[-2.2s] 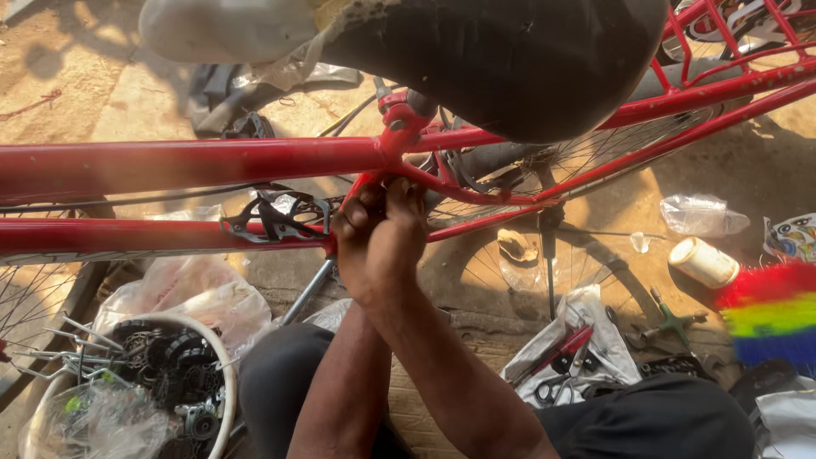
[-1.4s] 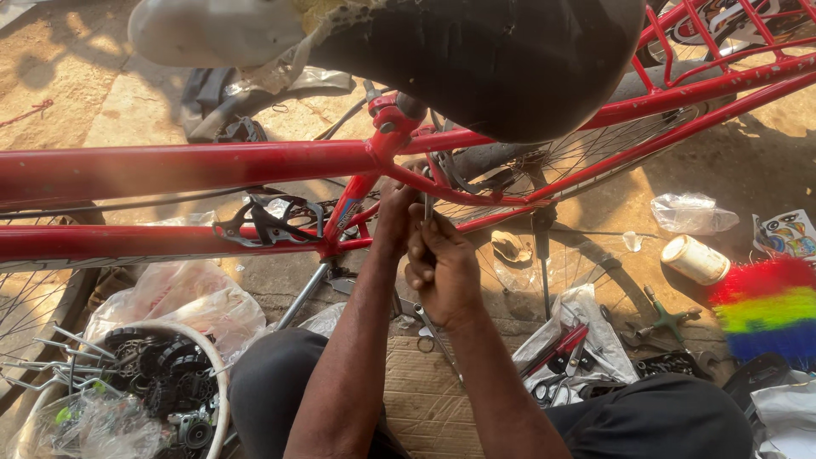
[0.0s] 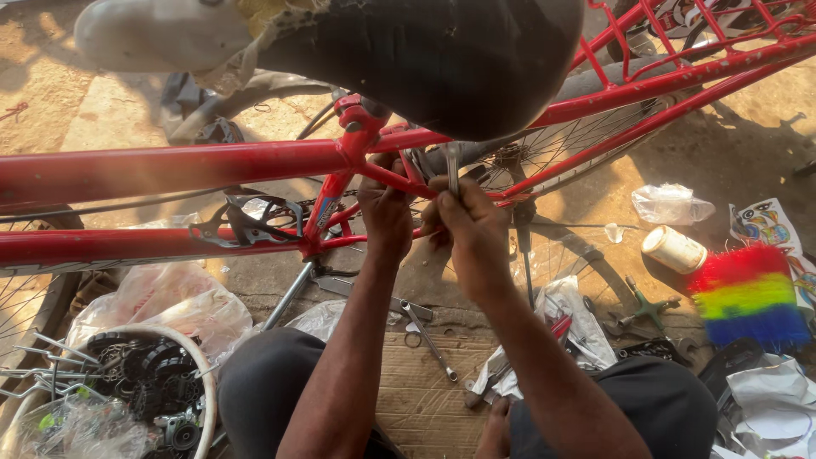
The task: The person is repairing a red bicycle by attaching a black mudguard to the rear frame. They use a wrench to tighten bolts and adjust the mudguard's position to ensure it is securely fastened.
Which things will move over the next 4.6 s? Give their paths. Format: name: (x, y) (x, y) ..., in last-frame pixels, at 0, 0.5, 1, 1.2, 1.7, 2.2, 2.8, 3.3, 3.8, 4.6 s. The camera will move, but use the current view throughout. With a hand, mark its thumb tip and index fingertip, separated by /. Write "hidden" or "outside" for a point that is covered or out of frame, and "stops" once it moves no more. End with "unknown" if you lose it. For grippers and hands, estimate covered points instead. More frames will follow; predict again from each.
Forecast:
left hand: (403, 166)/(407, 152) (428, 180)/(421, 164) (424, 170)/(424, 159) (400, 163)/(405, 154) (407, 161)/(411, 167) (407, 172)/(407, 155) (422, 168)/(422, 162) (410, 170)/(414, 161) (400, 171)/(403, 161) (396, 171)/(398, 155)
right hand: (446, 199)/(431, 190) (448, 140)/(440, 135) (437, 141)/(429, 147) (436, 141)/(431, 162) (434, 141)/(429, 159) (437, 144)/(430, 158) (437, 145)/(434, 165) (436, 143)/(429, 160) (438, 141)/(432, 148) (435, 139)/(430, 145)

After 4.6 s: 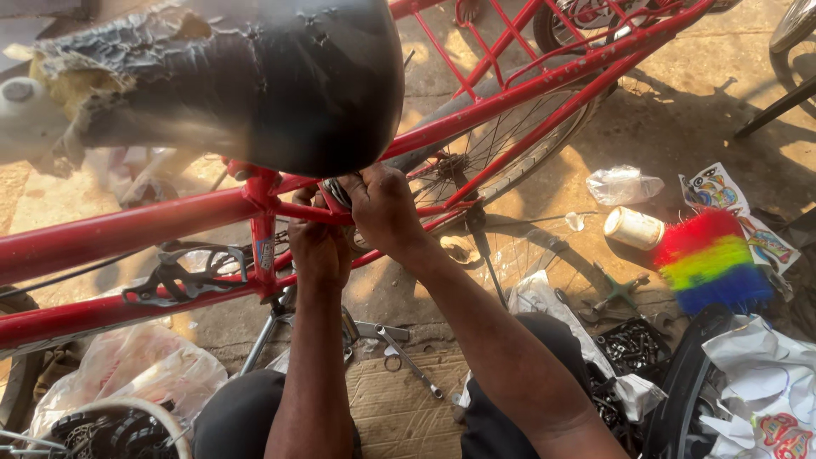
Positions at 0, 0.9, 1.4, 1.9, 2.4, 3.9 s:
right hand: (342, 165)/(342, 172) (338, 164)/(345, 184) (342, 171)/(350, 197) (343, 168)/(347, 189) (341, 173)/(350, 201) (346, 173)/(350, 194)

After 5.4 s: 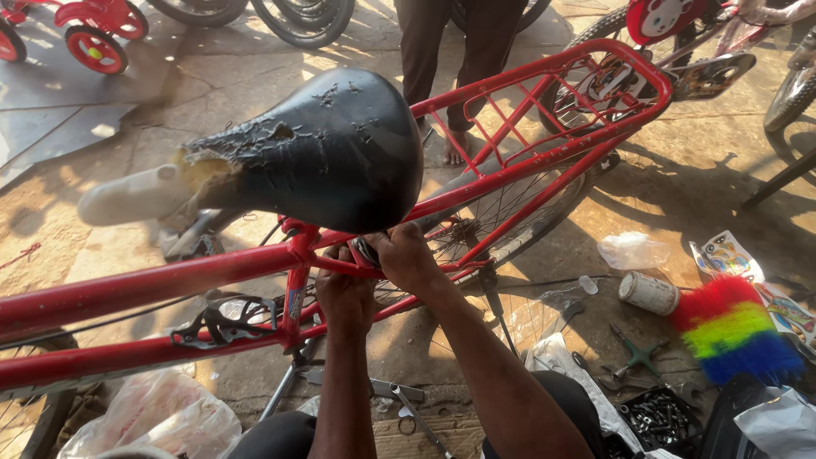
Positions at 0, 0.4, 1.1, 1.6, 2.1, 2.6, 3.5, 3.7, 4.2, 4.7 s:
black plastic mudguard: (729, 418) (729, 418) (729, 418) (729, 418) (729, 418) (729, 418) (729, 418) (729, 418) (702, 356) outside
left hand: (346, 255)/(355, 252) (353, 255)/(358, 249) (344, 252)/(346, 251) (344, 252)/(351, 244) (346, 248)/(352, 247) (370, 261)/(380, 268) (659, 336)/(653, 337) (648, 345)/(637, 339) (653, 347)/(642, 342) (673, 324)/(663, 320)
right hand: (369, 229)/(374, 251) (370, 227)/(371, 234) (370, 229)/(370, 246) (370, 229)/(371, 246) (367, 229)/(369, 245) (432, 226)/(429, 222) (614, 346)/(600, 336) (607, 359)/(601, 353) (604, 444)/(624, 454) (703, 404)/(698, 400)

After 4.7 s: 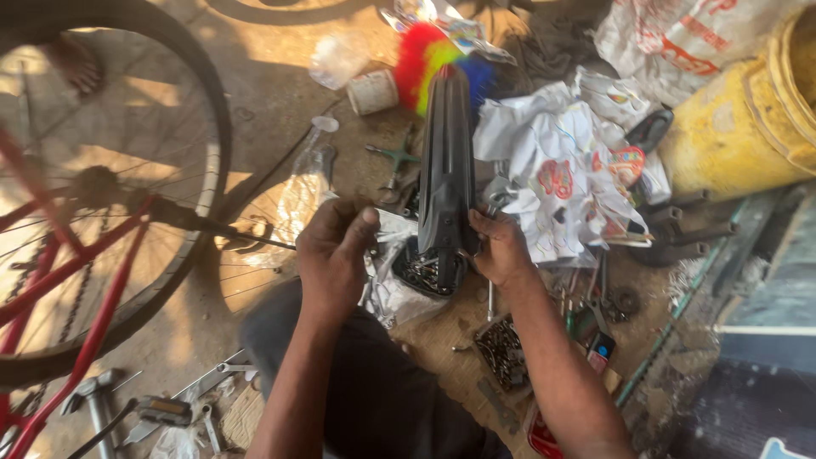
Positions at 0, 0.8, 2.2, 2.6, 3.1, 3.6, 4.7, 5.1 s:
small silver wrench: hidden (362, 199) (334, 276) (352, 278) stops
black plastic mudguard: (447, 172) outside (336, 243) (371, 264) (285, 360) outside outside outside
red-handled screwdriver: (343, 251) (343, 251) (343, 251) (343, 251) (371, 258) (389, 262) outside outside
left hand: (374, 213)/(373, 206) (252, 384)/(220, 362) (242, 325)/(241, 327) (236, 326)/(231, 323) (247, 338)/(207, 327) (206, 399)/(193, 390) outside outside
right hand: (474, 215)/(470, 212) (290, 319)/(295, 315) (326, 291)/(309, 285) (319, 268)/(293, 257) (320, 301)/(273, 291) (363, 238)/(358, 234) outside outside

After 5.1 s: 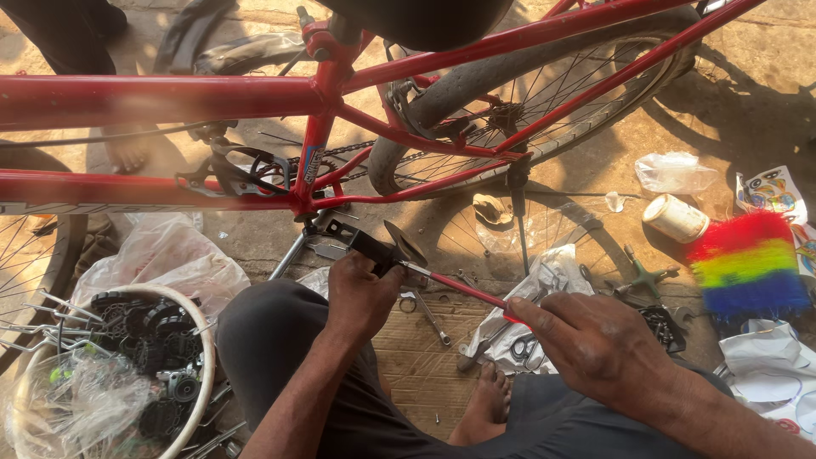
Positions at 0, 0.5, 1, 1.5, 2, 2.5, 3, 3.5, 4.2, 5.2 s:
black plastic mudguard: (396, 250) (396, 240) (408, 242) (416, 234) (414, 233) (404, 230) (402, 233) (466, 221) (564, 181) outside
red-handled screwdriver: (485, 297) (491, 290) (488, 294) (495, 283) (492, 289) (487, 276) (490, 277) (655, 281) (652, 249) (652, 249)
left hand: (399, 267)/(398, 264) (405, 259)/(405, 258) (413, 255)/(405, 255) (409, 254)/(401, 250) (408, 255)/(401, 251) (405, 252)/(404, 250) (411, 261)/(405, 261) (435, 247)/(433, 237) (311, 279)/(324, 255) (361, 134)/(374, 131)
right hand: (539, 334)/(514, 302) (554, 320)/(515, 293) (526, 341)/(510, 294) (521, 328)/(508, 287) (522, 327)/(505, 288) (529, 310)/(502, 289) (528, 308)/(519, 282) (561, 294)/(570, 283) (463, 201)/(442, 180) (582, 14)/(576, 19)

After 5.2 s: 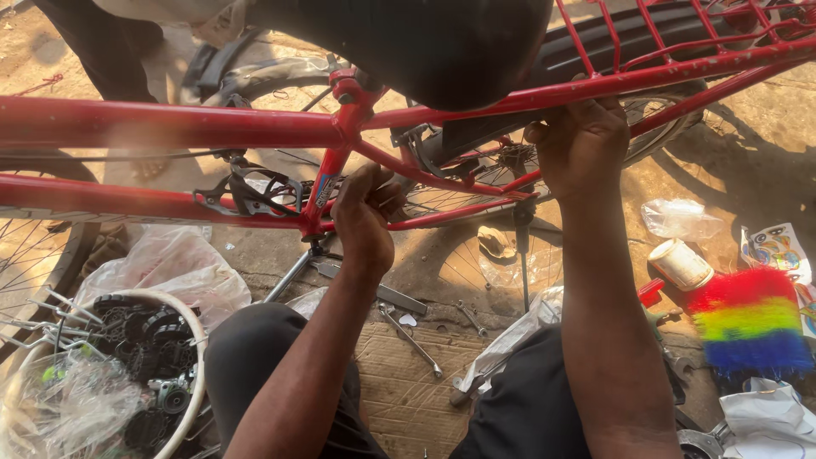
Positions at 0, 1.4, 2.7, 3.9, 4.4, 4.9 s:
black plastic mudguard: (580, 74) (600, 67) (582, 94) (501, 120) (492, 118) (495, 122)
left hand: (363, 173)/(376, 169) (400, 154)/(412, 153) (411, 151)/(418, 142) (405, 149)/(401, 133) (394, 145)/(386, 134) (417, 193)/(415, 190)
right hand: (582, 82)/(576, 85) (566, 85)/(557, 79) (600, 94)/(577, 92) (491, 291)/(487, 286) (483, 302)/(486, 303) (480, 302)/(477, 295)

